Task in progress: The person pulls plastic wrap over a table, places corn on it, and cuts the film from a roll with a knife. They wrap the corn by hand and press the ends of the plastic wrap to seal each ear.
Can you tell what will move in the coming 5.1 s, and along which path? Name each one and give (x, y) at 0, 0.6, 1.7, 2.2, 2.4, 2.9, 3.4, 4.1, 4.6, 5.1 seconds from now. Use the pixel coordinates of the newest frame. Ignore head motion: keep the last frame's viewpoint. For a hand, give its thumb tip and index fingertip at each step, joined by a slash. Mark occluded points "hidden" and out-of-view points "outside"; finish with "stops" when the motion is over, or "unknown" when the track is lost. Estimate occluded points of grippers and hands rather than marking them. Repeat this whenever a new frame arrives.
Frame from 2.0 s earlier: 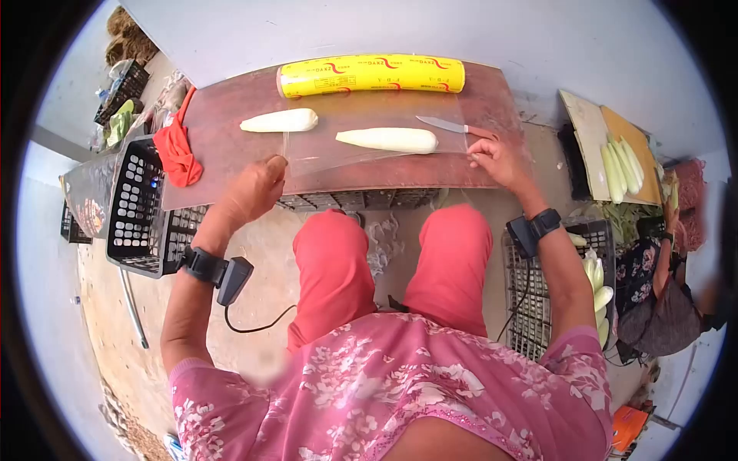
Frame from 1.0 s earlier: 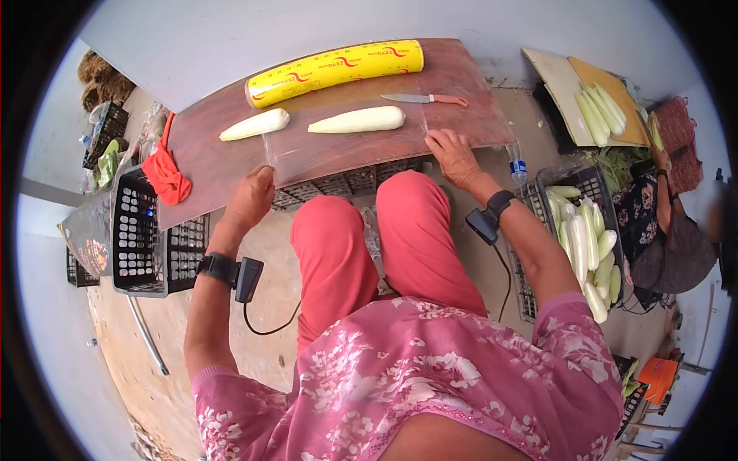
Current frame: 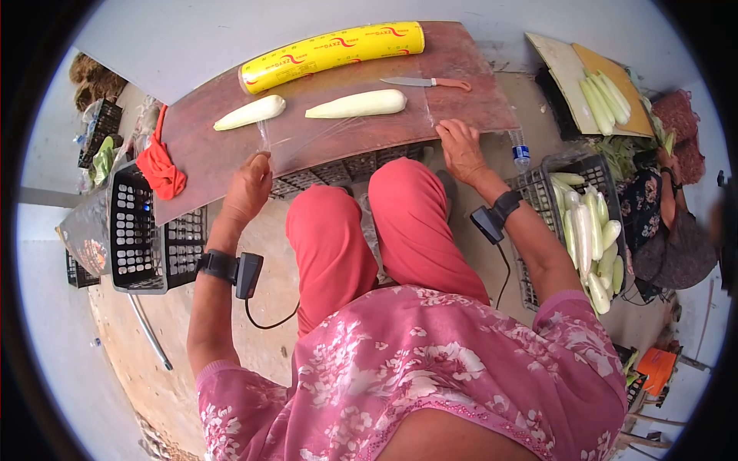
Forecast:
larger pale green zucchini: (359, 104) (359, 104) (448, 144) (425, 124) (439, 131) (440, 139) (442, 147) (458, 127) (386, 111) (401, 118)
clear sheet of plastic wrap: (345, 115) (339, 101) (341, 107) (340, 105) (343, 108) (349, 116) (349, 113) (352, 110) (328, 107) (335, 110)
left hand: (267, 172)/(263, 169) (260, 154)/(256, 149) (268, 170)/(264, 167) (268, 172)/(265, 170) (269, 173)/(267, 169) (271, 178)/(274, 173) stops
right hand: (446, 146)/(439, 126) (365, 155)/(349, 149) (442, 156)/(436, 138) (412, 124)/(414, 118) (425, 135)/(430, 127) (441, 153)/(445, 134) (436, 157)/(440, 132) (452, 136)/(445, 102) (390, 119)/(373, 101) (409, 129)/(387, 111)

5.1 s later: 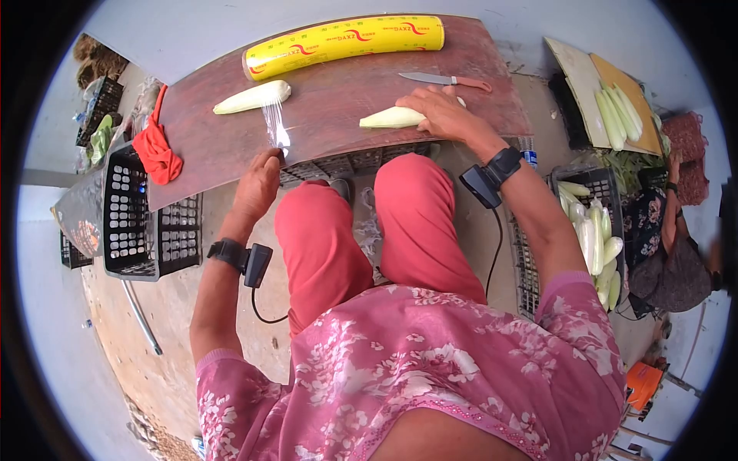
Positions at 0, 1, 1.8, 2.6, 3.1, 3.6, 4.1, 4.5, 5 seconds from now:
larger pale green zucchini: (413, 114) (350, 80) (393, 103) (401, 99) stops
clear sheet of plastic wrap: (344, 101) (342, 103) (347, 98) (356, 97) stops
right hand: (420, 127)/(399, 106) (365, 91)/(337, 72) (397, 111)/(381, 85) (442, 105)/(442, 106) (447, 109)/(448, 105) (440, 108)/(441, 100) (444, 109)/(443, 104) (446, 111)/(440, 106) (459, 113)/(452, 108)

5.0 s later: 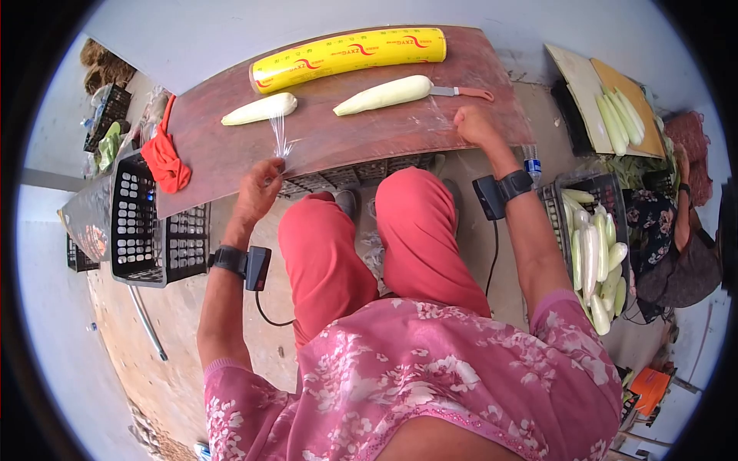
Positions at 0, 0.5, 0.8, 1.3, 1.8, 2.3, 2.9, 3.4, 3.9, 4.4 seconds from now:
larger pale green zucchini: (385, 95) (384, 95) (388, 105) (391, 112) (390, 110) (392, 109) (391, 109) (389, 106) stops
clear sheet of plastic wrap: (359, 105) (351, 103) (352, 106) (353, 105) (352, 101) (350, 101) (350, 104) (350, 103) (350, 108) (343, 108)
left hand: (279, 179)/(275, 177) (279, 179)/(275, 177) (277, 179)/(274, 177) (274, 174)/(270, 176) (257, 153)/(253, 157) (251, 150)/(246, 154) (250, 152)/(246, 157) (253, 155)/(249, 159) (260, 172)/(256, 171) (264, 181)/(263, 177)
right hand: (462, 123)/(455, 118) (398, 103)/(388, 86) (401, 117)/(393, 94) (407, 125)/(400, 104) (396, 132)/(399, 103) (413, 114)/(399, 100) (408, 105)/(396, 95) (404, 131)/(398, 93) (389, 136)/(391, 95) (397, 114)/(385, 97)

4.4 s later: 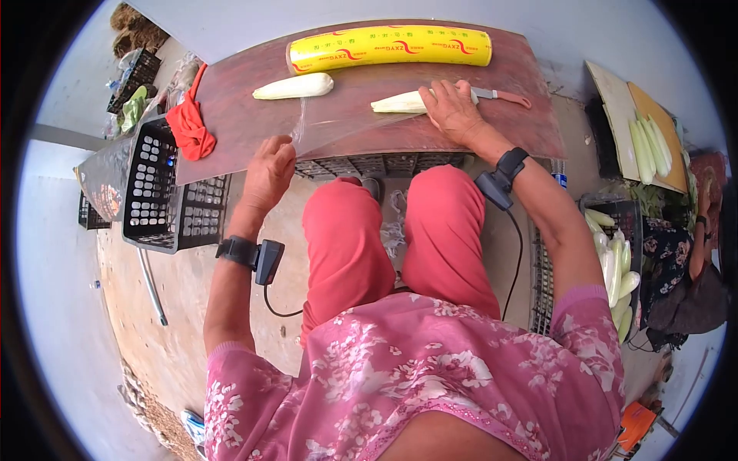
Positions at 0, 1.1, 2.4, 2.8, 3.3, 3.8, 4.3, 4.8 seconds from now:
larger pale green zucchini: (424, 101) (429, 110) (416, 108) (409, 102) stops
smaller pale green zucchini: (295, 86) (295, 86) (295, 86) (290, 87) (298, 88) (281, 53) (355, 108) (415, 101)
clear sheet of plastic wrap: (381, 96) (384, 101) (368, 106) (348, 107) (346, 107) (338, 111) (341, 115) (353, 115)
left hand: (291, 159)/(290, 155) (297, 165)/(300, 161) (299, 169)/(300, 165) (300, 170)/(301, 168) (303, 174)/(305, 168) stops
right hand: (434, 109)/(424, 90) (433, 127)/(427, 101) (407, 111)/(404, 95) (290, 98)/(291, 96) (282, 94)/(272, 80) (256, 53)/(262, 40) (321, 102)/(329, 100) (388, 82)/(384, 81)

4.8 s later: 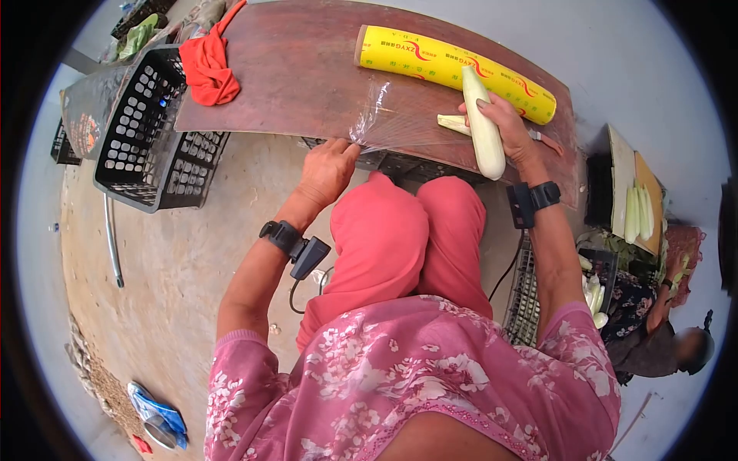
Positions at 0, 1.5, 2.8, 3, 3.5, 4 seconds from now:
left hand: (349, 159)/(350, 156) (343, 130)/(337, 125) (332, 129)/(332, 129) (330, 131)/(337, 126) (329, 139)/(337, 134) (320, 150)/(329, 141)
right hand: (478, 101)/(464, 94) (469, 99)/(464, 81) (469, 96)/(464, 80) (470, 95)/(464, 80) (458, 103)/(460, 83) (460, 103)/(460, 86)

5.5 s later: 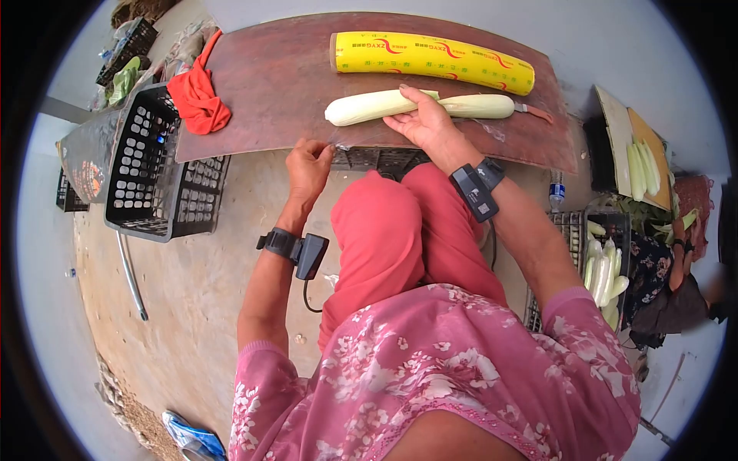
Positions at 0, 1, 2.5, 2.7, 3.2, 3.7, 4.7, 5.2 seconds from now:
smaller pale green zucchini: (379, 105) (380, 104) (371, 125) (367, 114) (384, 107) (375, 83) (381, 110) (381, 109)
clear sheet of plastic wrap: (404, 114) (405, 113) (407, 114) (406, 114) (404, 112) (401, 111) (401, 112) (400, 96)
left hand: (331, 147)/(327, 147) (330, 148)/(326, 148) (328, 150)/(324, 149) (329, 149)/(325, 149) (328, 149)/(324, 149) (329, 149)/(324, 149) (327, 149)/(322, 144) (329, 112)/(322, 110)
right hand: (402, 84)/(397, 87) (403, 70)/(397, 78) (360, 146)/(345, 124) (360, 133)/(349, 106) (391, 89)/(390, 92) (375, 100)/(370, 80) (380, 121)/(365, 99) (374, 128)/(362, 99)

